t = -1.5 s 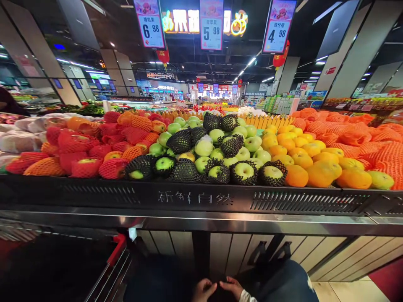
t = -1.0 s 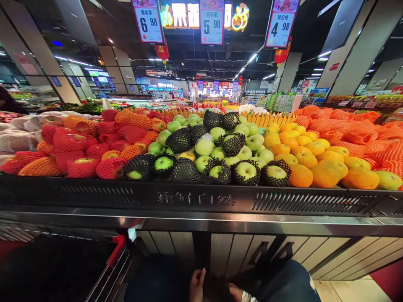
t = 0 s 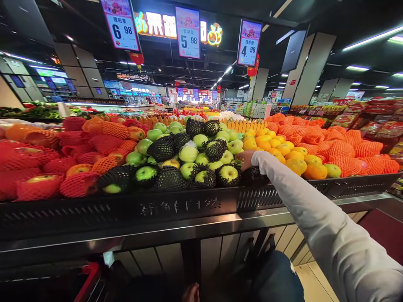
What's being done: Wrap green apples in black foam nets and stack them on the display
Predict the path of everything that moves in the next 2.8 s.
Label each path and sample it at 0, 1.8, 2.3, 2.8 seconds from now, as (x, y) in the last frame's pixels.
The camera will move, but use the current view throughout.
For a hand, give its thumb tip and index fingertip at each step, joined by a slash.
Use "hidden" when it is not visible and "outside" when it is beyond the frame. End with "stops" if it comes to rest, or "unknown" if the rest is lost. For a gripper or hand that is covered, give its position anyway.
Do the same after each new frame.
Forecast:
green apple: (242, 160) (208, 299) (201, 289) (202, 286)
black foam net: (252, 176) hidden hidden (216, 301)
left hand: (200, 278)/(197, 288) (203, 280)/(211, 285) (195, 277)/(205, 281) (198, 273)/(212, 282)
right hand: (242, 169)/(244, 163) outside/(210, 286) unknown

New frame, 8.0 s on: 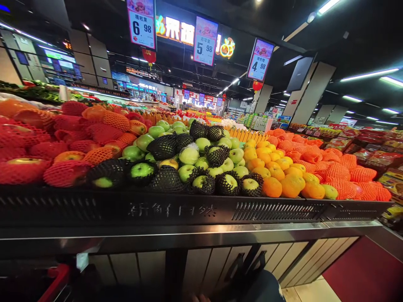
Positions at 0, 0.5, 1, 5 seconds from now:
green apple: hidden (250, 238) (262, 134) hidden
black foam net: hidden (252, 245) (266, 133) (243, 171)

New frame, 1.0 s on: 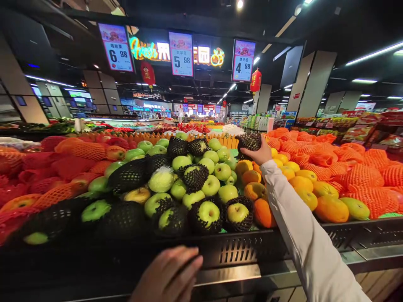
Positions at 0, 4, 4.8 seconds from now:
black foam net: (250, 142) (225, 194) (225, 194)
right hand: (240, 147)/(251, 136) outside outside

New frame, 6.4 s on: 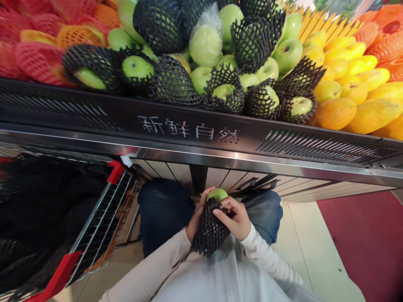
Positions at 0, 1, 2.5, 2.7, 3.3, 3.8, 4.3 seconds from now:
green apple: (217, 202) (219, 208) (223, 205) (222, 206) (221, 203) (212, 211) (212, 206)
black foam net: (211, 227) (224, 214) (227, 214) (224, 213) (224, 204) (214, 210) (214, 207)
left hand: (209, 203)/(213, 189) (220, 210)/(219, 193) (220, 207)/(213, 210) (210, 201)/(206, 207) (210, 199)/(211, 188) (220, 224)/(208, 195) (220, 222)/(209, 195)
right hand: (213, 211)/(220, 212) (222, 190)/(222, 193) (225, 210)/(224, 193) (221, 213)/(224, 195) (223, 206)/(224, 188) (224, 196)/(217, 190) (220, 225)/(223, 191)

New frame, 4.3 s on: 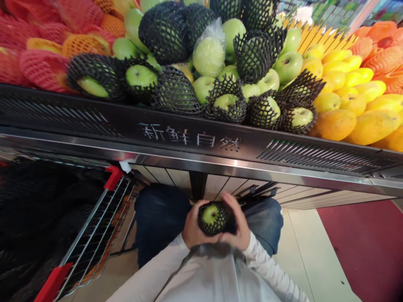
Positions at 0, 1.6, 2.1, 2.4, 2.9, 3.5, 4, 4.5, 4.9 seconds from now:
green apple: (212, 216) outside outside outside outside stops
black foam net: (214, 218) outside outside outside outside stops
green apple in black net: (257, 55) (257, 55) (257, 55) (257, 55) (257, 55) (271, 38) outside outside outside
left hand: (219, 233)/(208, 204) outside outside outside outside (263, 60)/(275, 24) outside outside outside
right hand: (220, 237)/(224, 200) outside (268, 68)/(277, 46) (267, 65)/(278, 45) (267, 67)/(277, 46) (264, 76)/(276, 45) (264, 78)/(278, 44) (264, 78)/(278, 43) (263, 81)/(277, 43)

